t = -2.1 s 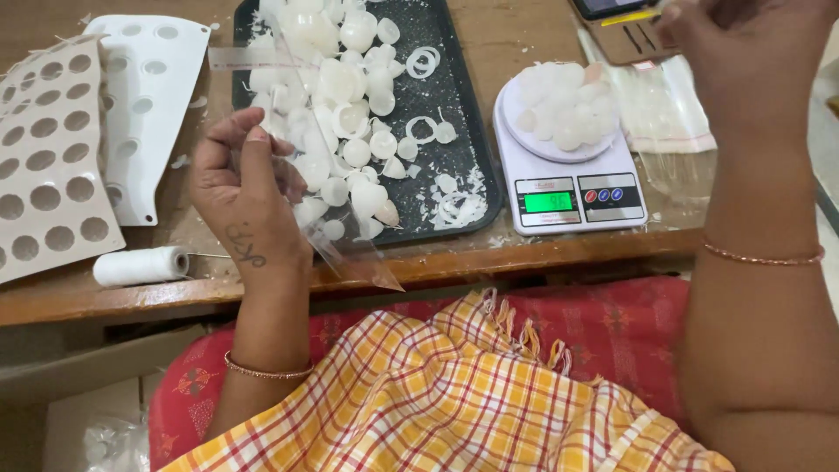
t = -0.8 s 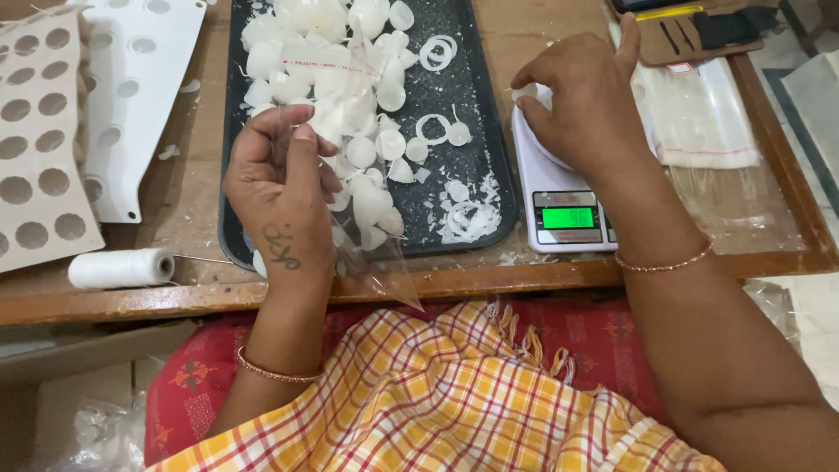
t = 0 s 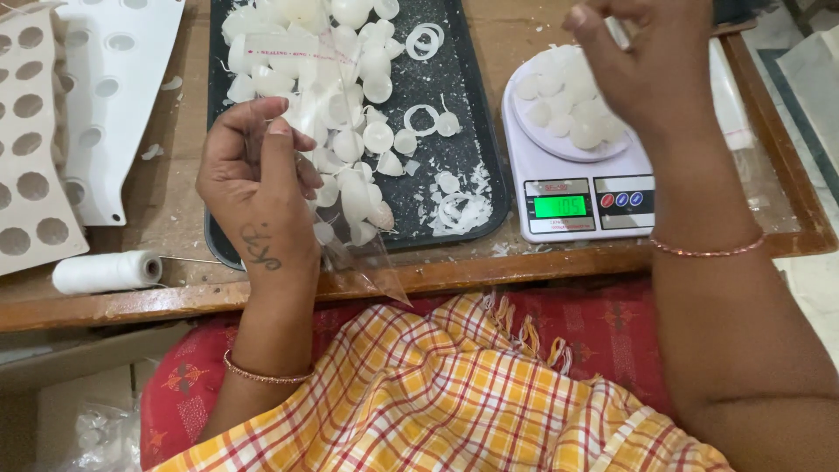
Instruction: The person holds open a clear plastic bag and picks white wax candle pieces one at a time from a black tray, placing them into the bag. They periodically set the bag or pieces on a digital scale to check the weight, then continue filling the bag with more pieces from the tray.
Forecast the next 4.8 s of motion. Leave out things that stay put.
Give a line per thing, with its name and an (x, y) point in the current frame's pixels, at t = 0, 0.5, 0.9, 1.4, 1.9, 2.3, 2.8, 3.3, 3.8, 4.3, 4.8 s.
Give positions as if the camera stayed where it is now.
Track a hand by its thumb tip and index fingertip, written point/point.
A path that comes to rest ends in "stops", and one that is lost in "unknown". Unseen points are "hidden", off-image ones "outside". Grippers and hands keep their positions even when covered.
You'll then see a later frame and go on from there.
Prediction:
clear plastic bag: (330, 164) (321, 161) (321, 152) (390, 182) (421, 226) (432, 222) (422, 217) (406, 215) (398, 205) (401, 210) (409, 209)
left hand: (279, 123)/(282, 109) (267, 117)/(266, 103) (262, 116)/(256, 100) (349, 133)/(333, 100) (405, 186)/(396, 131) (423, 188)/(452, 135) (424, 185)/(429, 169) (404, 181)/(418, 175) (389, 179)/(404, 169) (398, 182)/(404, 171) (408, 183)/(409, 174)
right hand: (565, 29)/(573, 35) (755, 1)/(745, 19) (745, 1)/(736, 8) (698, 5)/(668, 17) (450, 173)/(451, 119) (456, 156)/(464, 134) (460, 159)/(469, 128) (455, 160)/(425, 143) (440, 203)/(429, 155) (626, 98)/(641, 75) (613, 119)/(628, 107)

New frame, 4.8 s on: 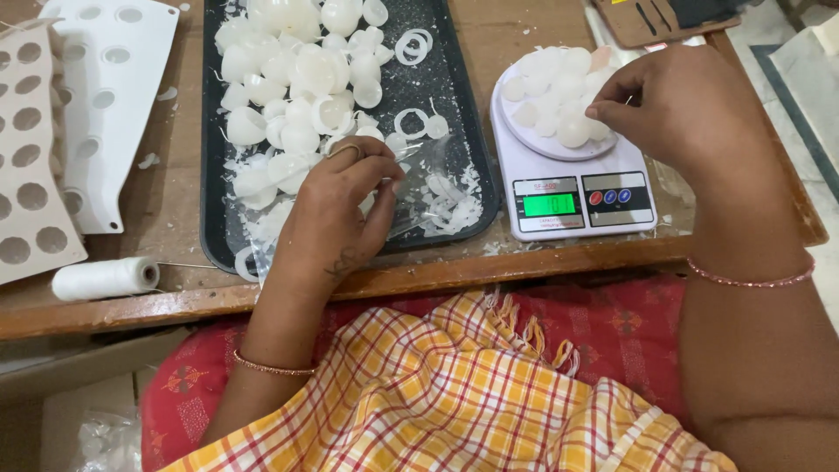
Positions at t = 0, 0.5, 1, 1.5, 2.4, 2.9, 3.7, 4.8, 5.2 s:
clear plastic bag: (396, 210) (402, 208) (401, 221) (402, 199) (422, 206) (423, 199) (429, 211) (422, 198) (428, 194)
white wax candle piece: (596, 127) (486, 151) (427, 193) (372, 229) hidden hidden hidden hidden hidden
white wax candle piece: (572, 132) hidden hidden hidden (591, 133) (592, 108) (472, 170) hidden hidden
left hand: (394, 184)/(395, 176) (403, 181)/(401, 167) (413, 181)/(413, 150) (383, 172)/(381, 138) (408, 181)/(407, 145) (412, 181)/(404, 139) (431, 188)/(424, 143) (376, 185)/(378, 110) (395, 184)/(412, 123)
right hand: (598, 116)/(613, 103) (519, 130)/(519, 131) (445, 178)/(449, 167) (524, 145)/(522, 133) (589, 147)/(605, 114) (593, 123)/(609, 89) (481, 192)/(468, 151) (487, 174)/(475, 162) (460, 174)/(455, 146)

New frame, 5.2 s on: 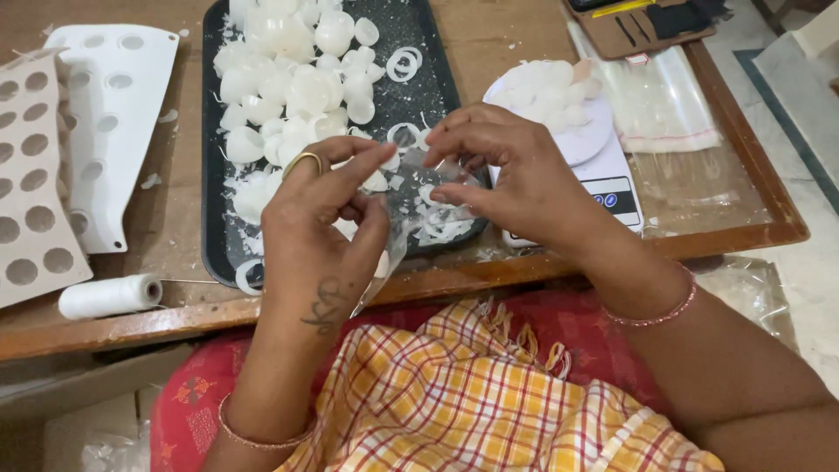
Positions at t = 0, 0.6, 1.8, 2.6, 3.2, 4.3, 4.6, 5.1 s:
clear plastic bag: (406, 210) (454, 189) (461, 196) (456, 209) (432, 195) (456, 189) (452, 189) (462, 188)
bunch of white and pinkish wax pieces: hidden hidden (593, 88) (465, 163) hidden hidden hidden hidden
bunch of white wax pieces: hidden hidden hidden hidden hidden (577, 120) (579, 124) (580, 66)
left hand: (375, 201)/(389, 144) (428, 174)/(443, 133) (445, 196)/(460, 133) (445, 193)/(451, 137) (414, 173)/(418, 102) (433, 187)/(440, 114) (433, 188)/(442, 115) (452, 193)/(453, 119)
right hand: (437, 190)/(431, 164) (594, 76)/(591, 64) (590, 113)/(589, 73) (494, 173)/(477, 143) (490, 155)/(485, 133) (582, 139)/(584, 103) (578, 149)/(579, 112) (579, 104)/(590, 66)

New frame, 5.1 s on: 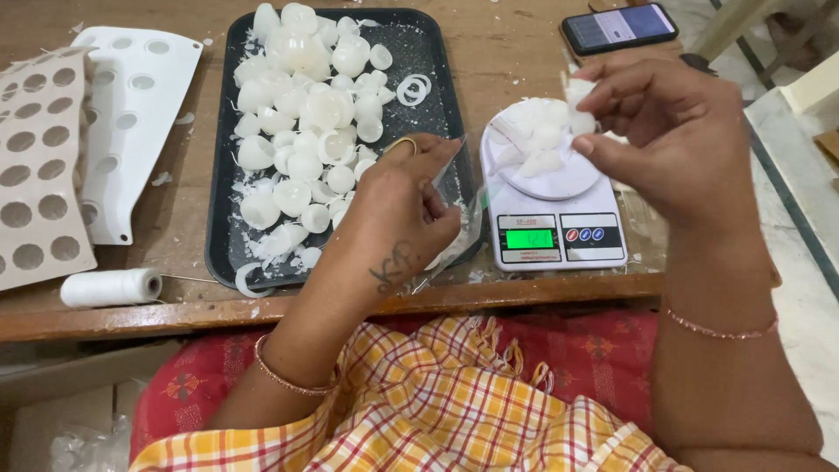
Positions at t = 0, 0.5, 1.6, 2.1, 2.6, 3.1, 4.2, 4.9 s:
bunch of white wax pieces: (579, 105) (472, 198) hidden hidden hidden hidden hidden hidden
bunch of white wax pieces: hidden hidden (543, 162) (542, 166) (548, 168) (555, 169) (575, 152) hidden
left hand: (453, 213)/(458, 144) (476, 222)/(481, 154) (454, 210)/(452, 140) (454, 212)/(453, 142) (455, 213)/(456, 145) (457, 216)/(459, 146) (457, 217)/(461, 148) (473, 220)/(476, 148)
right hand: (577, 139)/(588, 105) (486, 192)/(497, 167) (524, 182)/(536, 146) (530, 187)/(537, 149) (540, 196)/(542, 158) (548, 200)/(546, 159) (578, 177)/(565, 142) (495, 198)/(483, 165)

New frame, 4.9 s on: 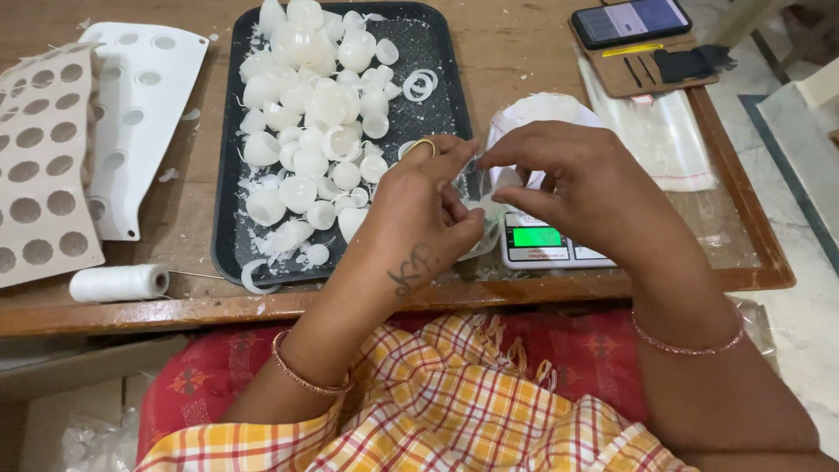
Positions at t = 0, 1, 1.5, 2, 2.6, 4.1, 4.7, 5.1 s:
clear plastic bag: (481, 210) (468, 196) (472, 194) (481, 188) (450, 180) (480, 191) (480, 192) (474, 186)
bunch of white wax pieces: hidden (569, 134) (584, 131) (490, 190) hidden hidden hidden hidden
bunch of white wax pieces: hidden hidden hidden hidden hidden (560, 141) (576, 143) (515, 189)
left hand: (480, 215)/(484, 140) (454, 201)/(447, 127) (457, 202)/(453, 130) (466, 202)/(462, 127) (424, 183)/(415, 96) (468, 208)/(460, 115) (467, 209)/(464, 126) (470, 206)/(466, 124)
right hand: (502, 192)/(491, 158) (558, 161)/(573, 119) (580, 159)/(583, 118) (555, 134)/(555, 92) (501, 197)/(501, 184) (558, 157)/(554, 130) (578, 164)/(572, 132) (521, 201)/(509, 156)

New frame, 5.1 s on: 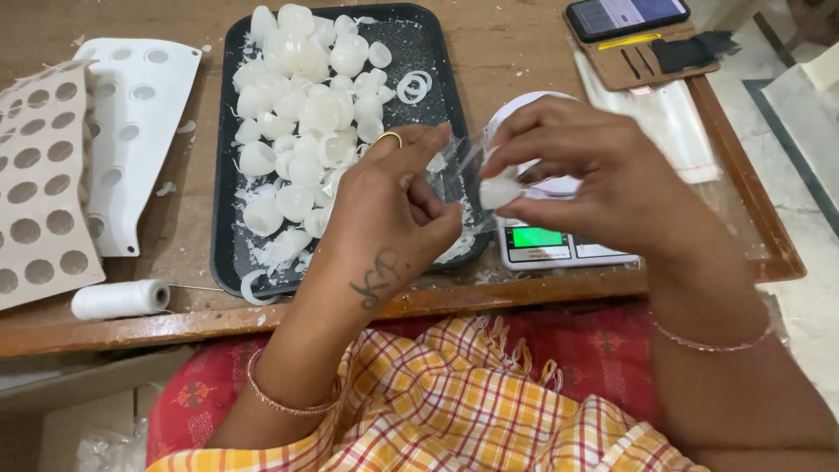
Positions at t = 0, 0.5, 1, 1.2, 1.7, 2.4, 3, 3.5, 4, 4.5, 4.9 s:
clear plastic bag: (459, 190) (450, 170) (437, 156) (446, 158) (447, 159) (437, 155) (463, 189) (457, 217) (443, 161) (445, 152) (431, 158)
bunch of white wax pieces: (499, 191) (465, 196) hidden hidden hidden hidden hidden hidden hidden hidden hidden
white wax candle piece: (514, 151) (512, 149) (510, 148) (509, 155) (550, 134) hidden hidden hidden hidden hidden hidden
left hand: (455, 210)/(448, 129) (448, 191)/(438, 101) (424, 168)/(399, 82) (432, 175)/(414, 87) (434, 176)/(417, 88) (428, 166)/(396, 71) (433, 178)/(343, 66) (443, 279)/(415, 156) (451, 221)/(432, 165) (455, 231)/(406, 134) (445, 220)/(407, 131)
right hand: (506, 203)/(491, 159) (497, 179)/(480, 144) (504, 162)/(506, 122) (509, 163)/(505, 135) (545, 143)/(538, 122) (502, 159)/(501, 102) (533, 136)/(525, 124) (508, 154)/(503, 145) (507, 193)/(485, 119) (478, 223)/(455, 178) (464, 225)/(446, 173)

